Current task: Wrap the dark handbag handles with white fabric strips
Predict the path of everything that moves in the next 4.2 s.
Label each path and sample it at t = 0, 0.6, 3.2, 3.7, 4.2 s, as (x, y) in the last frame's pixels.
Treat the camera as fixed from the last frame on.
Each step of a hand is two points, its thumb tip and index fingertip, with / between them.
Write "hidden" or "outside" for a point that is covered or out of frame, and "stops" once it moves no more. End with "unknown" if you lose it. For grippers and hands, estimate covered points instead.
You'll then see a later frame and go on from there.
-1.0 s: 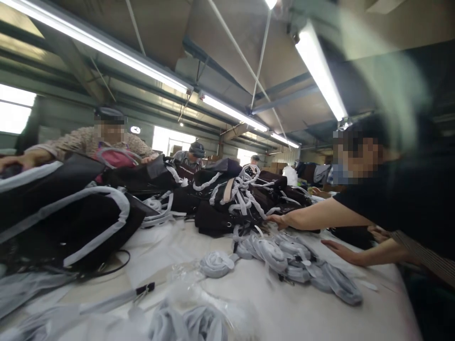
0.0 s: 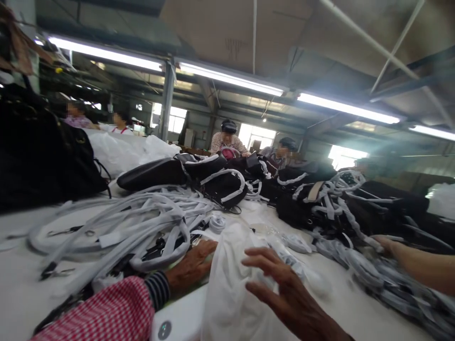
thin white fabric sheet: (238, 284) (253, 280) (248, 261) (246, 263) (246, 268)
bundle of long white-wrapped straps: (124, 227) (124, 227) (138, 210) (131, 206) (130, 211)
bunch of black straps with metal clasps: (153, 252) (153, 252) (153, 252) (153, 252) (168, 242)
left hand: (221, 264)/(230, 253) (213, 253)/(214, 248) (190, 226)/(193, 225) (158, 217)/(167, 220) (168, 246)/(175, 233)
right hand: (249, 285)/(241, 266) (262, 265)/(257, 262) (264, 258)/(254, 256) stops

